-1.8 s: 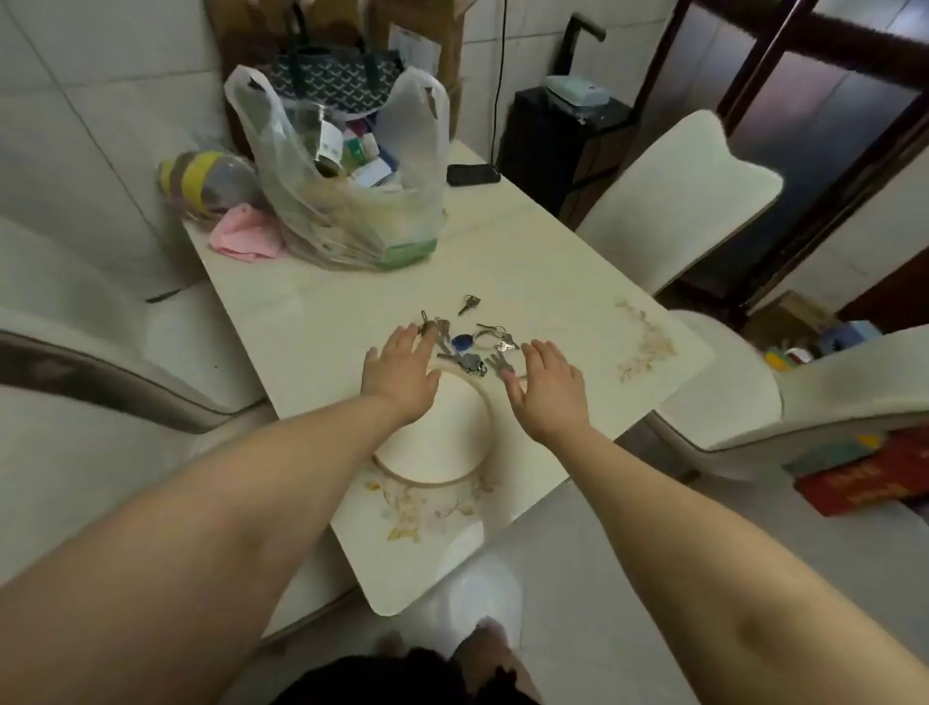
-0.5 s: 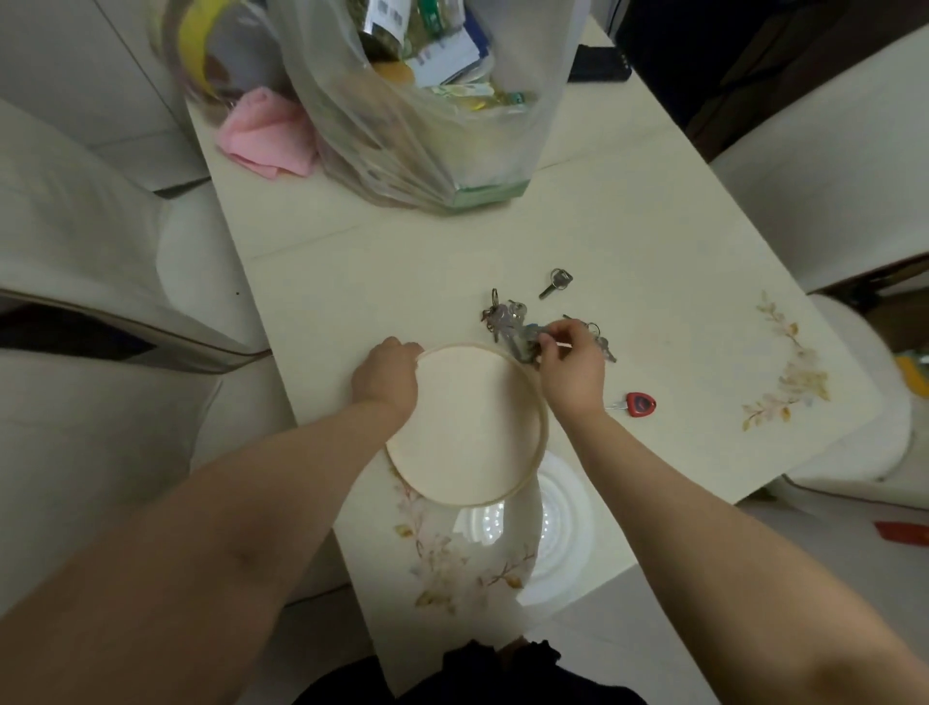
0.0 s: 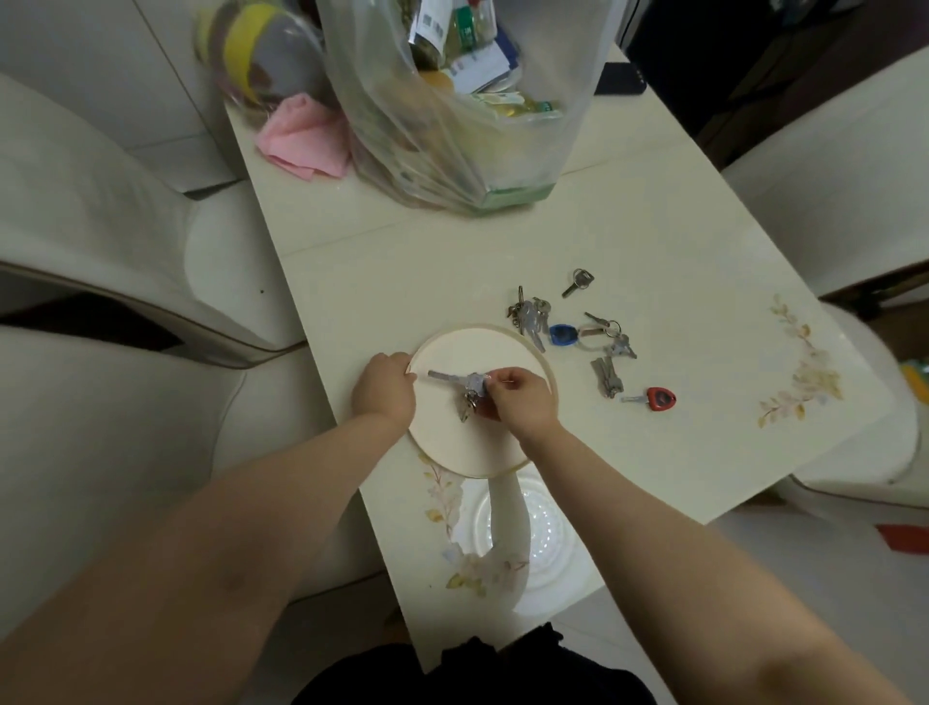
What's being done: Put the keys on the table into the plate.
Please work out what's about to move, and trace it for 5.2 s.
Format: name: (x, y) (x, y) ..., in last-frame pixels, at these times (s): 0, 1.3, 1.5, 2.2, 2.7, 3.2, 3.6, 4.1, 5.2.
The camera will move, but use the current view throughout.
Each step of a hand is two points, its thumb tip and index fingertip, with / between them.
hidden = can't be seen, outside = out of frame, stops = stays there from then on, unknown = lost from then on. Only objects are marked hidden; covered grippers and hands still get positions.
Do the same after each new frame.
round cream plate: (480, 401) (477, 396) (471, 403) (473, 406) (476, 407) (492, 404) (498, 401) (500, 403) (512, 398)
key bunch with long grey key: (469, 387) (482, 402) (482, 402) (482, 402) (482, 402) (482, 402) (482, 402) (482, 402) hidden
key bunch with dark clasp: (527, 315) (506, 351) (488, 402) stops
silver keys on a ring: (620, 345) (620, 345) (620, 345) (620, 345) (613, 342) (572, 343) (527, 374) (531, 382) (531, 382)
blue-headed key: (568, 334) (568, 334) (568, 334) (568, 334) (568, 334) (568, 334) (568, 334) (563, 339) (492, 382)
left hand: (407, 370)/(409, 371) (403, 396)/(401, 394) (398, 408)/(396, 405) (402, 416)/(391, 426) (406, 423)/(404, 422) (420, 419)/(423, 400) (427, 413)/(432, 385) (426, 405)/(422, 382) (442, 401)/(438, 381)
right hand: (490, 381)/(483, 386) (510, 313)/(509, 329) (477, 369)/(480, 386) (589, 355)/(584, 347) (589, 367)/(585, 367) (611, 318)/(604, 323) (548, 355)/(541, 356) (568, 346)/(567, 334) (629, 386)/(617, 382)

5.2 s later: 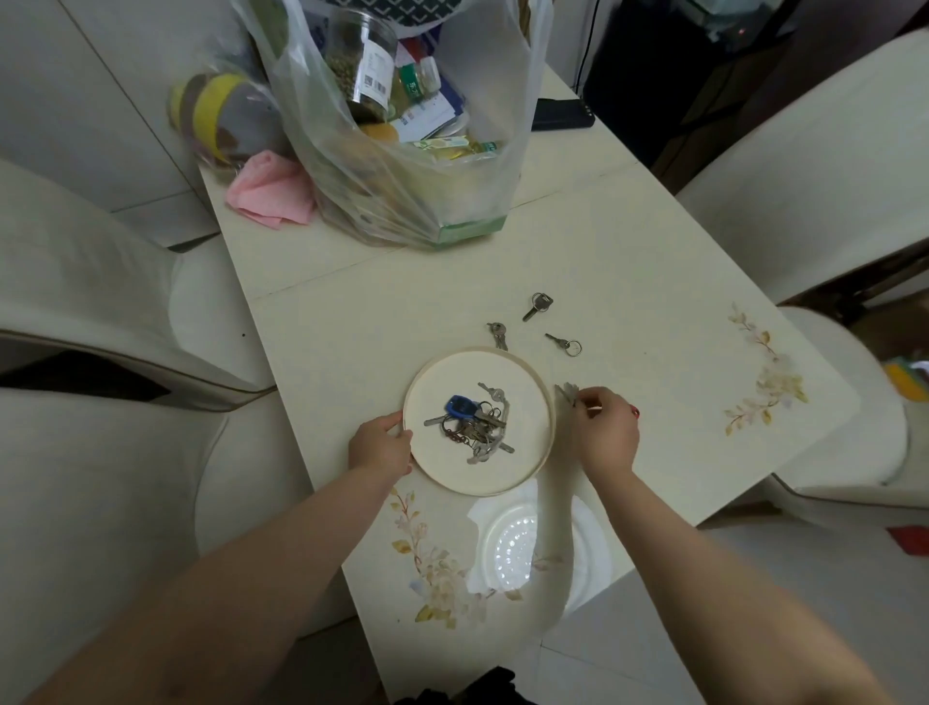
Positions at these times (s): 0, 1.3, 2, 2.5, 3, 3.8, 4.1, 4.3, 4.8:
round cream plate: (479, 423) (483, 427) (481, 424) (474, 416) (476, 420) (484, 414) (487, 411) stops
bunch of long silver keys: (572, 397) (487, 426) stops
red-headed key: (634, 411) (595, 411) (528, 427) stops
small pair of silver keys: (498, 334) (498, 334) (498, 334) (502, 323) (464, 354) (473, 364) stops
square-headed key: (539, 305) (539, 305) (539, 305) (539, 305) (539, 305) (530, 313) (532, 320) (524, 338) (486, 390)
left hand: (406, 431)/(403, 411) (411, 430)/(409, 410) (404, 430)/(414, 405) (396, 417)/(405, 393) (397, 409)/(408, 394) (405, 396)/(418, 383) (409, 395)/(420, 381) stops
right hand: (587, 404)/(577, 400) (593, 416)/(584, 407) (512, 334)/(520, 323) (509, 328)/(507, 323) (482, 358)/(475, 356) (544, 313)/(533, 302) (559, 305)/(545, 298) (531, 328)/(523, 318) (573, 345)/(575, 334)

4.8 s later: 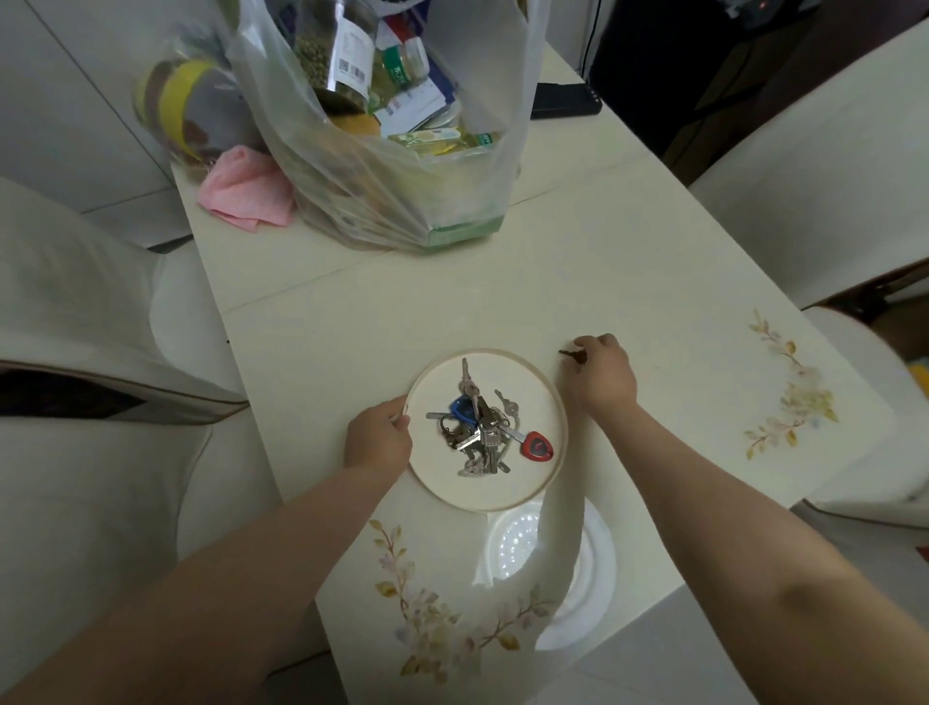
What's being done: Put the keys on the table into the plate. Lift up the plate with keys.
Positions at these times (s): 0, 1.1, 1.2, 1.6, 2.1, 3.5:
round cream plate: (483, 430) (551, 479) (568, 488) (591, 521) (563, 555) (415, 673)
blue-headed key: (463, 411) (525, 442) (537, 449) (565, 473) (552, 500) (445, 553)
bunch of long silver keys: (485, 436) (537, 479) (550, 487) (571, 515) (551, 543) (441, 598)
red-headed key: (534, 445) (595, 508) (608, 522) (625, 565) (598, 607) outside
small pair of silver keys: (467, 382) (550, 422) (570, 431) (608, 465) (583, 501) (422, 638)
left hand: (399, 419)/(409, 400) (470, 441)/(491, 427) (487, 444)/(509, 433) (521, 459)/(537, 453) (496, 483)/(516, 478) (312, 658)/(353, 612)
right hand: (577, 360)/(579, 347) (635, 497)/(617, 483) (651, 508)/(634, 497) (682, 563)/(668, 528) (649, 620)/(647, 575) outside/(495, 703)

